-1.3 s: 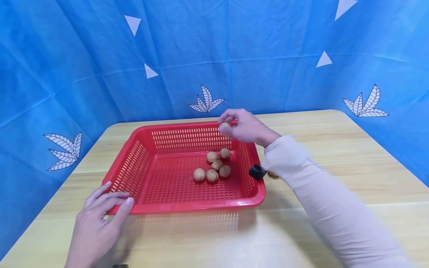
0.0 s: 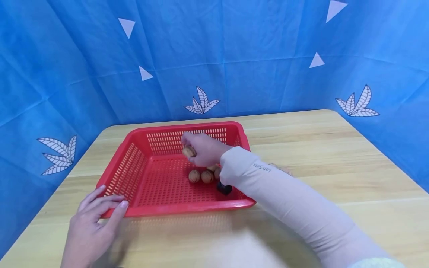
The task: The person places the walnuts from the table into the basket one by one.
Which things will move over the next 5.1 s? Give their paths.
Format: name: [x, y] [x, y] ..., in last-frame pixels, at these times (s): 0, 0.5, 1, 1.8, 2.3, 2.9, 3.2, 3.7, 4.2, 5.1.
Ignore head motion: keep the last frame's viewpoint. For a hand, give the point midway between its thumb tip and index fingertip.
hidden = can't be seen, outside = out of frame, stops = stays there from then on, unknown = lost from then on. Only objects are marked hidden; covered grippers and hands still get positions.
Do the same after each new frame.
brown walnut: [188, 151] [197, 163] [199, 165] stops
brown walnut: [268, 169] [268, 169] [268, 169] [268, 169] [268, 169] [268, 169] [268, 169] [268, 169] [266, 170] [258, 148]
right hand: [181, 156] [188, 169] [190, 172] [185, 162] [188, 145] [226, 124] [245, 130] [259, 161] [265, 172] [257, 150]

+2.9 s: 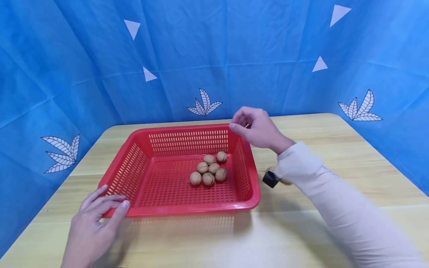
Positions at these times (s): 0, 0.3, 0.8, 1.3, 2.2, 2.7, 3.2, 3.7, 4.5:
brown walnut: [271, 171] [271, 171] [271, 171] [270, 173] [262, 150] [252, 139] [232, 134] [220, 133] [198, 143]
right hand: [229, 127] [248, 132] [261, 163] [266, 174] [259, 152] [248, 139] [228, 134] [214, 134] [191, 145]

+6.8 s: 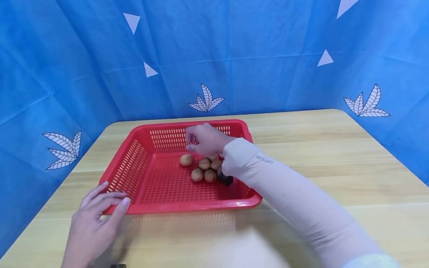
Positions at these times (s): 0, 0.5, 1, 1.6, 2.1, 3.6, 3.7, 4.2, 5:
brown walnut: [292, 179] [292, 179] [292, 179] [292, 179] [297, 180] [263, 142] [260, 141] [247, 139] [217, 148]
left hand: [126, 202] [126, 201] [123, 224] stops
right hand: [184, 148] [193, 123] [252, 116] [292, 173] [290, 178] [258, 143] [254, 142] [241, 139] [212, 149]

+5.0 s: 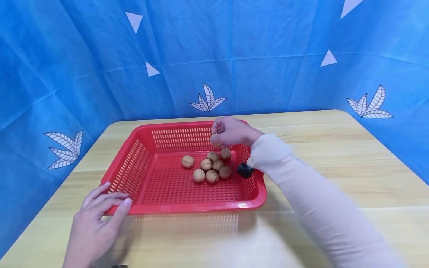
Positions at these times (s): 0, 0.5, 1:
brown walnut: [216, 139] [203, 144] hidden
right hand: [210, 139] [198, 144] unknown

